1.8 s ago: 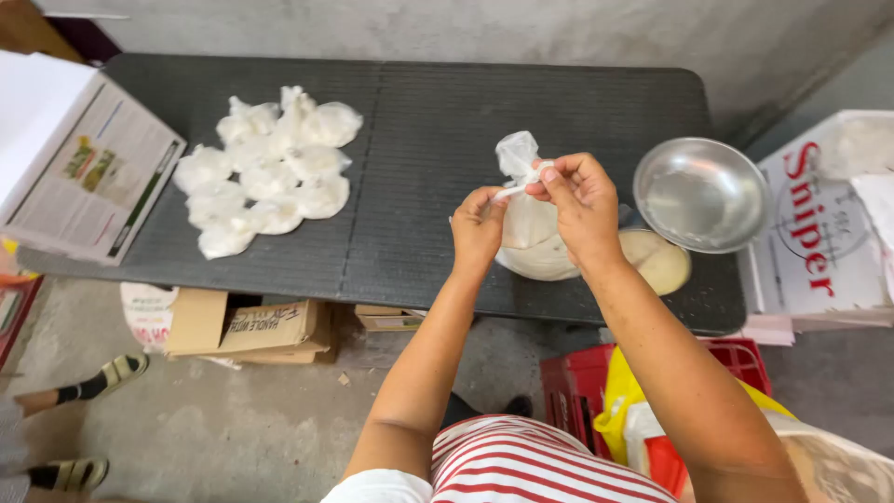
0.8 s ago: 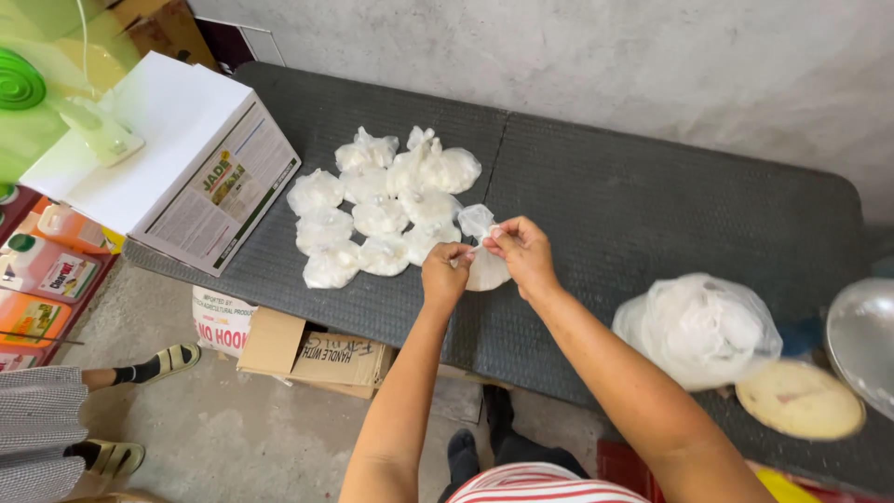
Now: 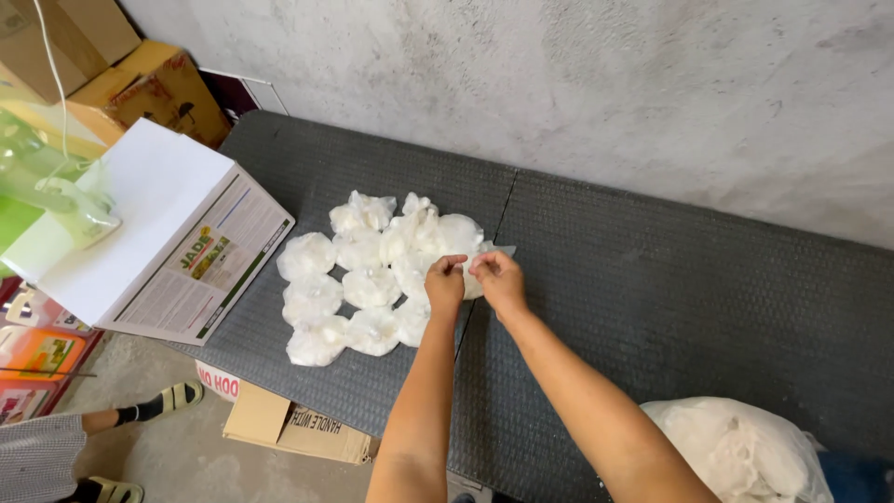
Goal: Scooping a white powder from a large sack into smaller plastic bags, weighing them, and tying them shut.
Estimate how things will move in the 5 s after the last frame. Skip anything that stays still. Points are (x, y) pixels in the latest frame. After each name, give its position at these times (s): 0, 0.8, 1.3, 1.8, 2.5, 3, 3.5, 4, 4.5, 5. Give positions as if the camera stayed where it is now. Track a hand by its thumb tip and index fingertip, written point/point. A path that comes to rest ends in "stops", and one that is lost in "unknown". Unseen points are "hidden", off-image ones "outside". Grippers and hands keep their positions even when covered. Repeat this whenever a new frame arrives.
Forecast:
small knotted bag of white powder: (476, 274) (549, 317) stops
thin translucent plastic bag: hidden hidden hidden (737, 462) outside outside outside outside outside outside
left hand: (458, 264)/(462, 257) (560, 439)/(570, 433) outside (766, 459)/(766, 431) outside outside outside outside outside outside
right hand: (474, 263)/(475, 262) (564, 468)/(566, 455) outside outside outside outside outside outside unknown

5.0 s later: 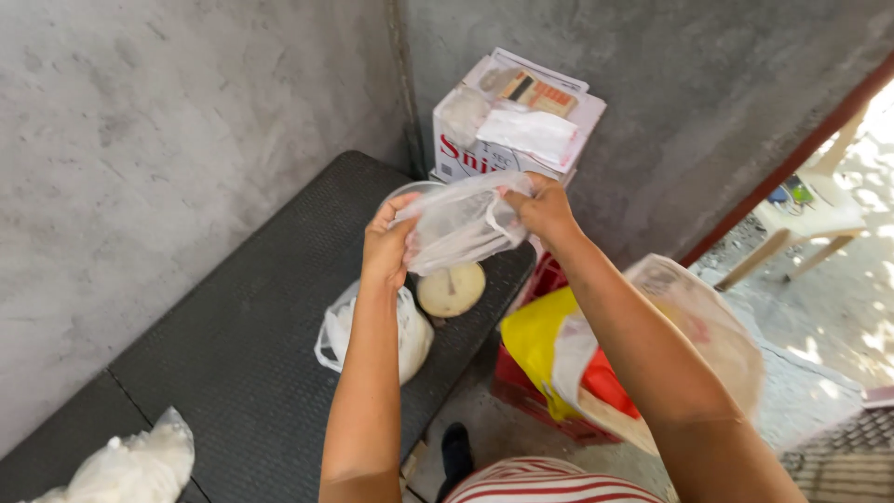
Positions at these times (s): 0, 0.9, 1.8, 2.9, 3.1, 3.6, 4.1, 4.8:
thin translucent plastic bag: (461, 221) (417, 228) (429, 233) (416, 228) stops
red plastic scoop: (609, 384) (609, 384) (609, 384) (609, 384) (584, 374) (611, 394) (624, 368) (674, 345)
left hand: (414, 210)/(415, 196) (379, 244)/(375, 209) (402, 266)/(397, 228) (604, 359)/(589, 315) (586, 366)/(585, 335) (576, 355)/(578, 329) (577, 350)/(581, 326) (576, 346)/(577, 332)
right hand: (498, 194)/(497, 189) (427, 229)/(407, 214) (466, 240)/(448, 194) (604, 387)/(614, 351) (594, 398)/(599, 369) (623, 399)/(633, 381) (632, 382)/(644, 376) (643, 359)/(643, 361)

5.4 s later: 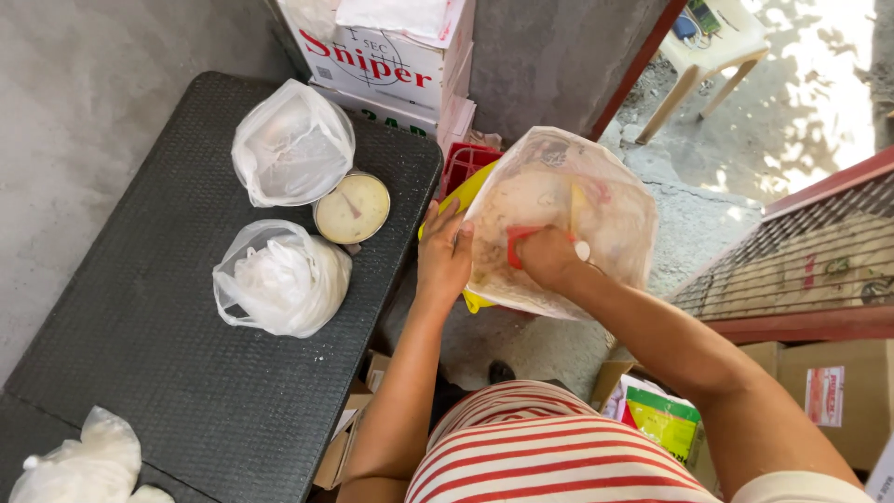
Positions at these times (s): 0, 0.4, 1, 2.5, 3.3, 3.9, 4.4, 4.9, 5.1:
thin translucent plastic bag: (292, 144) (292, 144) (292, 144) (292, 144) (293, 160) (274, 151) (282, 146) stops
red plastic scoop: (525, 246) (527, 233) (501, 239) (344, 169) (276, 133) (308, 142) (481, 176) (534, 235) (524, 221)
left hand: (469, 224)/(469, 209) (467, 223)/(468, 209) (474, 223)/(475, 206) (272, 206)/(249, 178) (241, 195)/(218, 158) (249, 198)/(205, 160) (397, 205)/(373, 166) (469, 218)/(457, 195) (465, 214)/(461, 195)
right hand: (537, 256)/(537, 254) (545, 243)/(550, 238) (504, 248)/(517, 241) (374, 168)/(396, 160) (300, 125)/(299, 121) (335, 150)/(356, 142) (515, 191)/(529, 194) (550, 245)/(565, 233) (534, 233)/(546, 225)

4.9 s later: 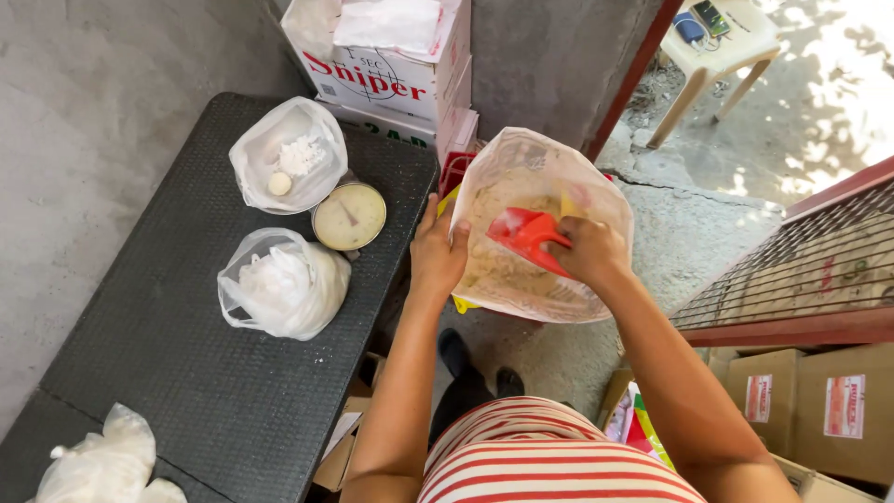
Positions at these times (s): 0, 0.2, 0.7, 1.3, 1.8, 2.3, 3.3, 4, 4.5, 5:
thin translucent plastic bag: (289, 155) (289, 155) (289, 155) (289, 155) (289, 155) (289, 155) (277, 172) (284, 161) stops
red plastic scoop: (531, 238) (522, 225) (492, 232) (485, 237) (530, 252) (473, 232) (267, 158) (339, 160) (519, 188) (548, 262)
left hand: (464, 222)/(452, 200) (460, 218)/(457, 200) (453, 219)/(454, 204) (451, 217)/(455, 208) (445, 216)/(445, 197) (359, 225)/(351, 202) (254, 197)/(244, 179) (272, 205)/(256, 182) (411, 215)/(402, 192) (463, 238)/(458, 216)
right hand: (547, 247)/(563, 235) (533, 236)/(545, 228) (501, 245)/(510, 235) (494, 249)/(503, 238) (551, 264)/(569, 261) (507, 235)/(524, 235) (284, 152)/(285, 151) (364, 173)/(381, 160) (551, 203)/(569, 205) (557, 269)/(565, 259)

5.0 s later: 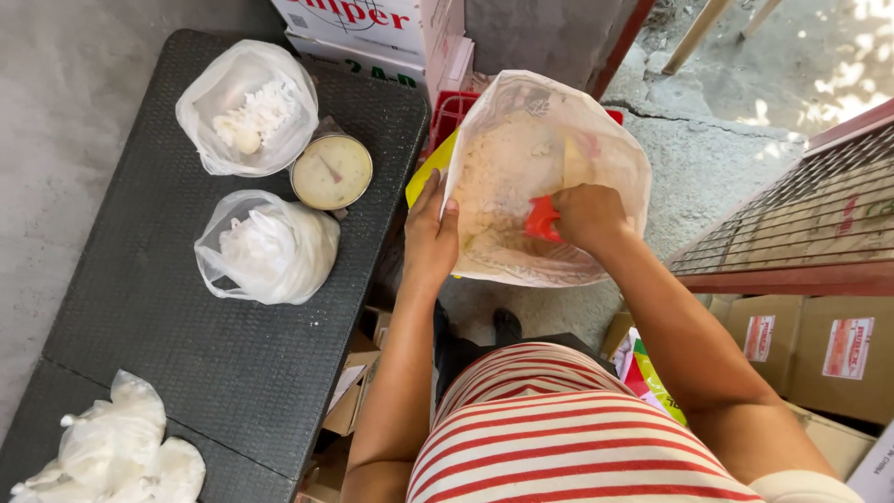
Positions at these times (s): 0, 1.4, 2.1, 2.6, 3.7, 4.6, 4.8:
red plastic scoop: (545, 219) (487, 207) (523, 192) (416, 113) (235, 95) (525, 209) (510, 209)
left hand: (452, 200)/(446, 174) (455, 191)/(453, 167) (425, 178)/(420, 155) (309, 167)/(270, 138) (249, 174)/(213, 157) (447, 199)/(421, 172) (443, 205)/(427, 180)
right hand: (554, 227)/(563, 216) (502, 217)/(504, 204) (555, 199)/(570, 191) (462, 115)/(484, 109) (263, 106)/(266, 86) (557, 220)/(574, 213) (525, 212)/(532, 198)

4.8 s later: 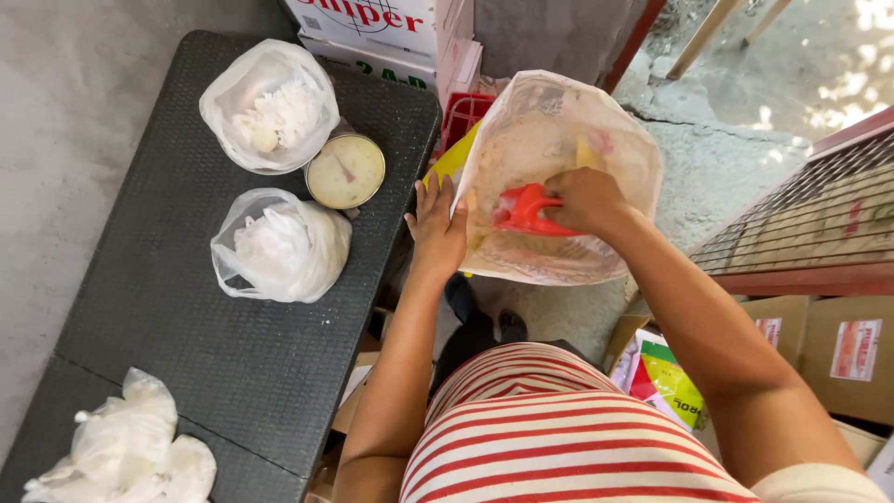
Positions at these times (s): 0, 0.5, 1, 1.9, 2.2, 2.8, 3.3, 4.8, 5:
red plastic scoop: (529, 210) (510, 213) (516, 186) (511, 199) (535, 189) (515, 158) (520, 177) (470, 184) (463, 188)
left hand: (464, 204)/(447, 178) (457, 193)/(447, 168) (454, 182)/(446, 157) (449, 177)/(439, 149) (456, 182)/(441, 153) (453, 190)/(447, 167) (450, 188)/(448, 166) (437, 188)/(437, 166) (437, 188)/(436, 165)
right hand: (545, 213)/(552, 199) (516, 200)/(523, 210) (532, 199)/(543, 193) (529, 214)/(543, 205) (548, 209)/(561, 202) (536, 177)/(541, 175) (530, 192)/(539, 184) (484, 200)/(491, 188) (469, 197)/(481, 189)

